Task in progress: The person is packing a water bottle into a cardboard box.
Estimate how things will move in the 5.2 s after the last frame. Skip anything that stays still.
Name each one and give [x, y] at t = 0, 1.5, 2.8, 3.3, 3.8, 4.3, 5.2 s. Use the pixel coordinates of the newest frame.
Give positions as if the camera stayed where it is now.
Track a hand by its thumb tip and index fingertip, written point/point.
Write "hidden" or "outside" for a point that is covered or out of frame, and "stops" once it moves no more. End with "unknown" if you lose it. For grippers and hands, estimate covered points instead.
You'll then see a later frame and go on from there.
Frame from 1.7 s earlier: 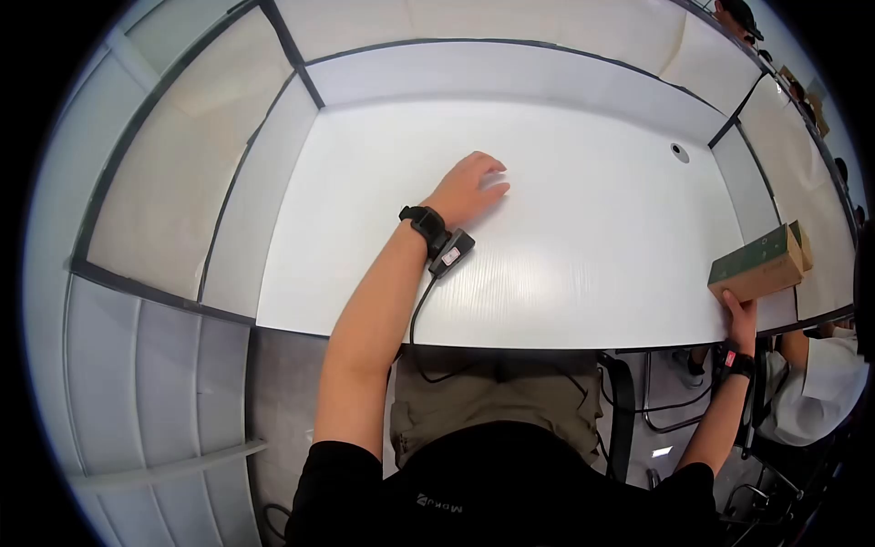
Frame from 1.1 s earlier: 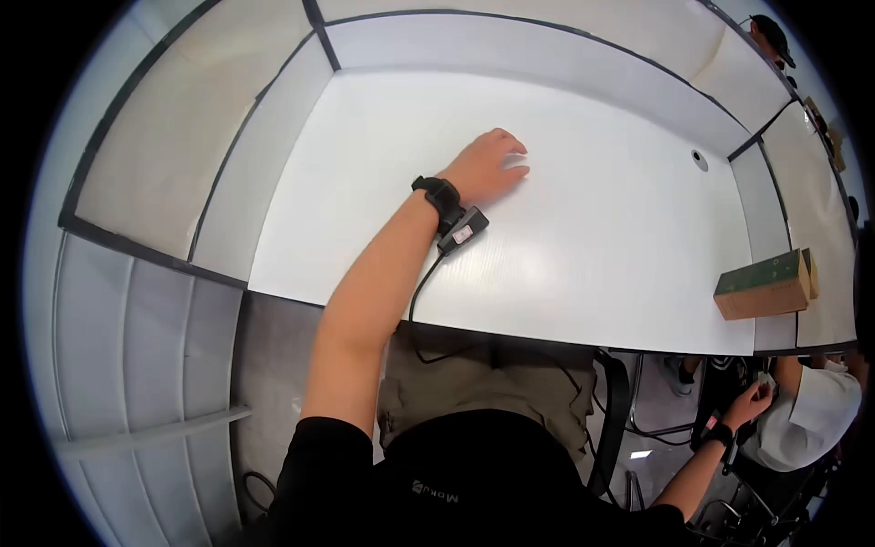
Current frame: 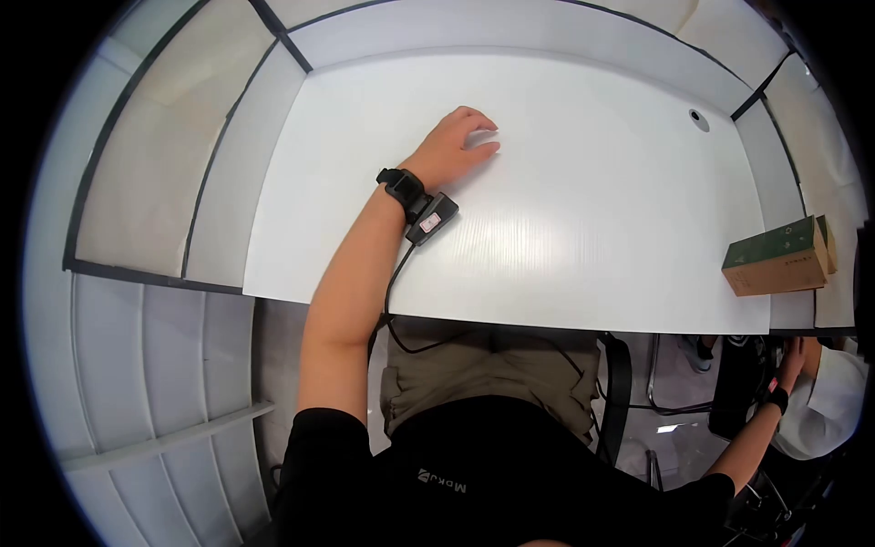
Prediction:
green and brown cardboard box: hidden [809, 342] [449, 112] [455, 115] [450, 111] [471, 120] [483, 102]
light green water bottle with grey cap: hidden [813, 376] [599, 88] [626, 84] stops
left hand: [495, 148]/[492, 133] [495, 144]/[494, 132] [409, 77]/[465, 80] [423, 77]/[480, 84] [413, 75]/[470, 81] [437, 76]/[496, 100] [475, 105]/[466, 89]
right hand: [792, 339]/[796, 328] [759, 413]/[774, 358] [597, 125]/[579, 107] [594, 117]/[627, 104] [614, 126]/[622, 114] [507, 193]/[507, 127] [527, 163]/[527, 114]

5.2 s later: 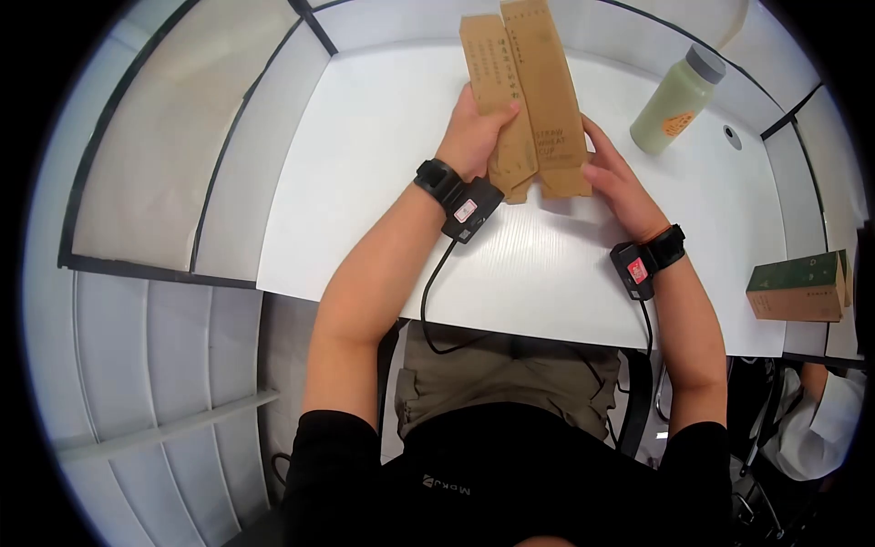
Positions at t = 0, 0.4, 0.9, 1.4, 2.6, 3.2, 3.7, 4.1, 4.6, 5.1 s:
green and brown cardboard box: [526, 98] [566, 74] [586, 66] [577, 66] [569, 82] [568, 84] [578, 82] [595, 80] [571, 81] [567, 84]
left hand: [518, 101]/[506, 83] [553, 138]/[553, 115] [542, 130]/[549, 114] [540, 131]/[545, 116] [553, 149]/[548, 110] [560, 132]/[550, 152] [565, 130]/[545, 115] [551, 144]/[528, 81] [543, 140]/[531, 85] [537, 132]/[520, 83]
right hand: [573, 168]/[571, 115] [592, 132]/[589, 118] [588, 144]/[578, 135] [589, 142]/[576, 130] [576, 149]/[569, 139] [583, 147]/[579, 159] [594, 139]/[583, 138] [590, 143]/[584, 143] [594, 140]/[580, 133] [596, 137]/[579, 135]

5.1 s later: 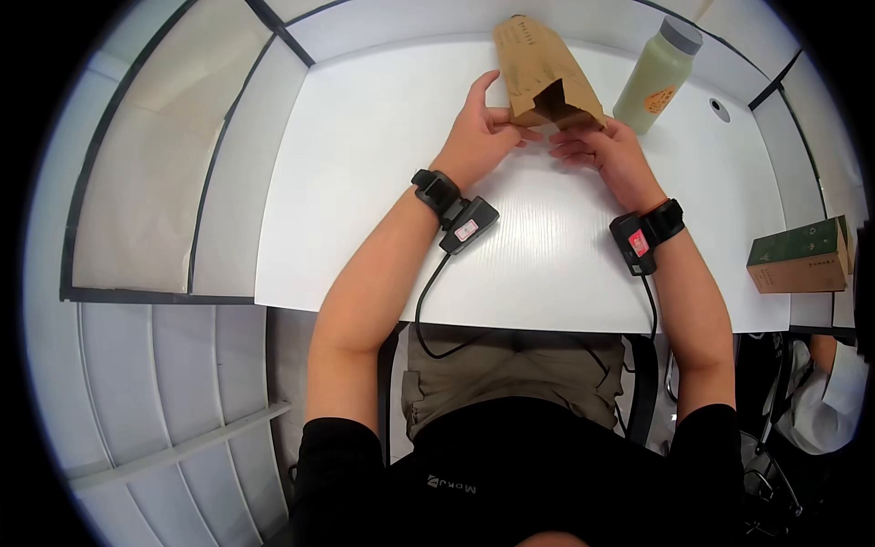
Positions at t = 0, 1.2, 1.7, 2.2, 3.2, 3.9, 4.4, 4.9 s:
green and brown cardboard box: [543, 71] [546, 75] [543, 73] [550, 83] [514, 80] [445, 70] [404, 69] [418, 61]
light green water bottle with grey cap: [658, 77] [658, 77] [658, 77] [658, 77] [658, 77] [659, 78] [553, 94] [561, 103]
left hand: [517, 123]/[495, 75] [530, 112]/[519, 79] [532, 142]/[507, 85] [526, 112]/[495, 88] [513, 91]/[518, 99] [447, 66]/[477, 62] [407, 63]/[439, 61] [471, 72]/[470, 63]
right hand: [577, 122]/[560, 121] [589, 118]/[586, 95] [588, 109]/[569, 101] [606, 102]/[602, 131] [564, 152]/[535, 116] [628, 100]/[665, 97] [581, 131]/[594, 89] [585, 133]/[594, 90]

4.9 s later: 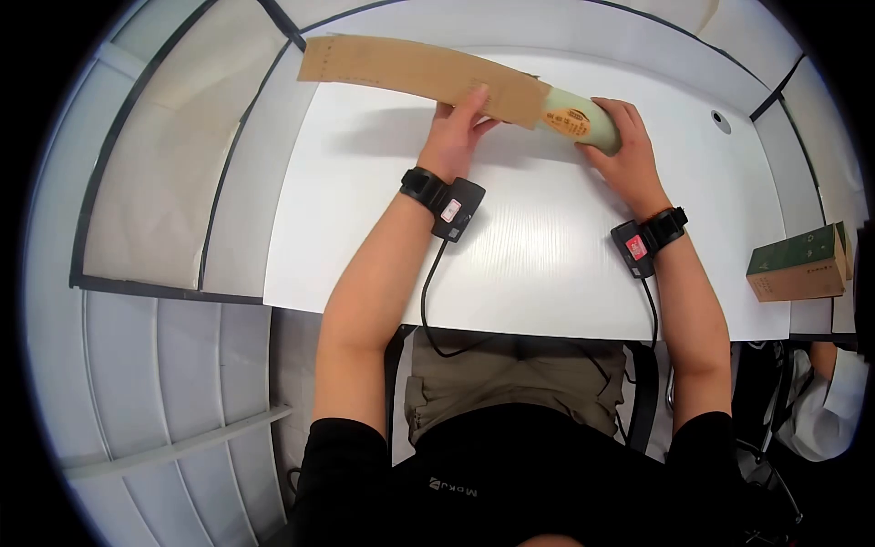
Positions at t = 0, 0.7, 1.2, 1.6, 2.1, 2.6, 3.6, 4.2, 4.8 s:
green and brown cardboard box: [427, 72] [463, 77] [465, 83] [498, 85] [537, 100] [540, 102] [543, 98] stops
light green water bottle with grey cap: [563, 115] [572, 148] [544, 139] [544, 164] [545, 153] [550, 151] [548, 146] [543, 145] hidden
left hand: [477, 84]/[476, 75] [507, 100]/[517, 97] [475, 83]/[502, 85] [509, 96]/[525, 105] [543, 124]/[514, 101] [546, 164]/[521, 92] [530, 174]/[521, 97] [539, 146]/[508, 106] [544, 148]/[507, 103]
right hand: [586, 143]/[595, 102] [553, 164]/[568, 111] [574, 157]/[576, 100] [553, 169]/[562, 111] [560, 158]/[568, 102] [564, 171]/[559, 104] [562, 165]/[563, 105] [573, 169]/[563, 108] [569, 172]/[559, 106]

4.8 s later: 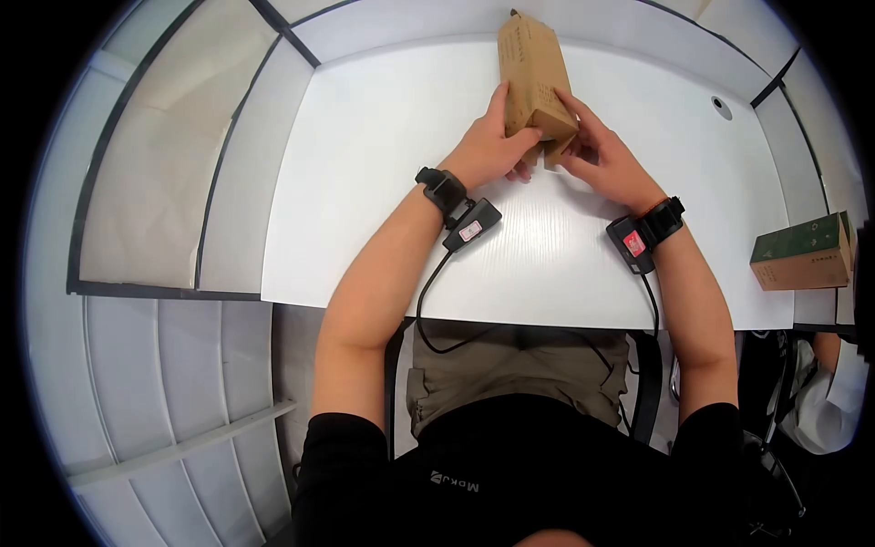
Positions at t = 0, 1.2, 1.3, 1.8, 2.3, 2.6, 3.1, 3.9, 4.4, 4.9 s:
green and brown cardboard box: [536, 79] [543, 80] [542, 80] [545, 80] [541, 78] [545, 78] [541, 77] [570, 75] [566, 70] [573, 67]
left hand: [542, 134]/[503, 90] [533, 140]/[512, 92] [540, 145]/[512, 91] [541, 150]/[516, 93] [533, 133]/[510, 88] [537, 146]/[515, 90] [539, 134]/[512, 89] [545, 127]/[537, 84] [544, 121]/[541, 70] [551, 117]/[551, 68]
right hand: [568, 159]/[557, 91] [568, 141]/[565, 88] [564, 140]/[566, 86] [568, 135]/[567, 89] [567, 152]/[561, 92] [563, 139]/[567, 89] [563, 144]/[560, 91] [563, 121]/[582, 80] [570, 117]/[591, 74] [583, 118]/[600, 78]

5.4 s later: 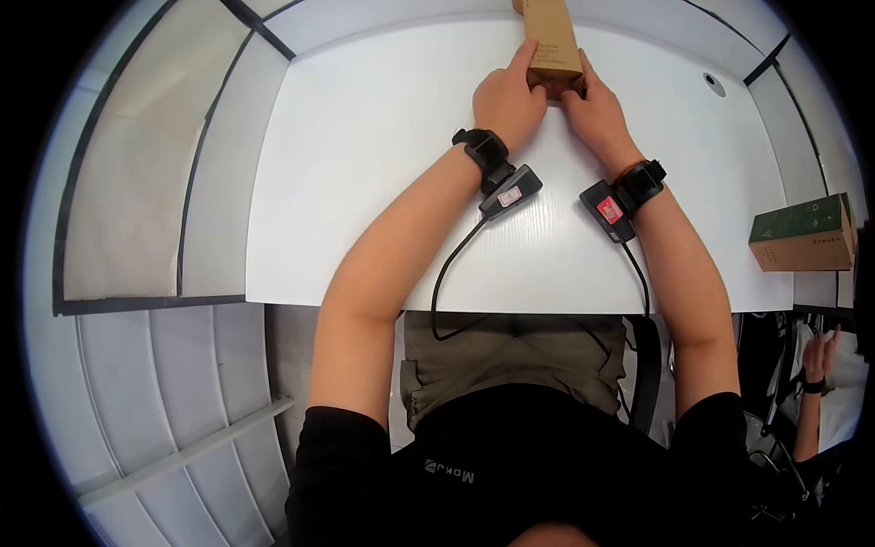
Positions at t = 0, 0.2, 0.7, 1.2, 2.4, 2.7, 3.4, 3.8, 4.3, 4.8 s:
green and brown cardboard box: [551, 41] [548, 39] [538, 29] [541, 30] [581, 35] [567, 31] [535, 31] [545, 44] [541, 28] [543, 25]
left hand: [537, 91]/[528, 43] [537, 90]/[524, 43] [554, 82]/[520, 37] [558, 81]/[524, 38] [543, 108]/[528, 34] [565, 95]/[516, 34] [504, 74]/[494, 23] [502, 50]/[493, 20] [549, 9]/outside [566, 9]/outside
right hand: [566, 89]/[581, 52] [566, 87]/[577, 51] [569, 69]/[573, 35] [572, 72]/[576, 36] [553, 104]/[564, 57] [551, 91]/[565, 51] [563, 81]/[569, 70] [558, 82]/[572, 47] outside outside

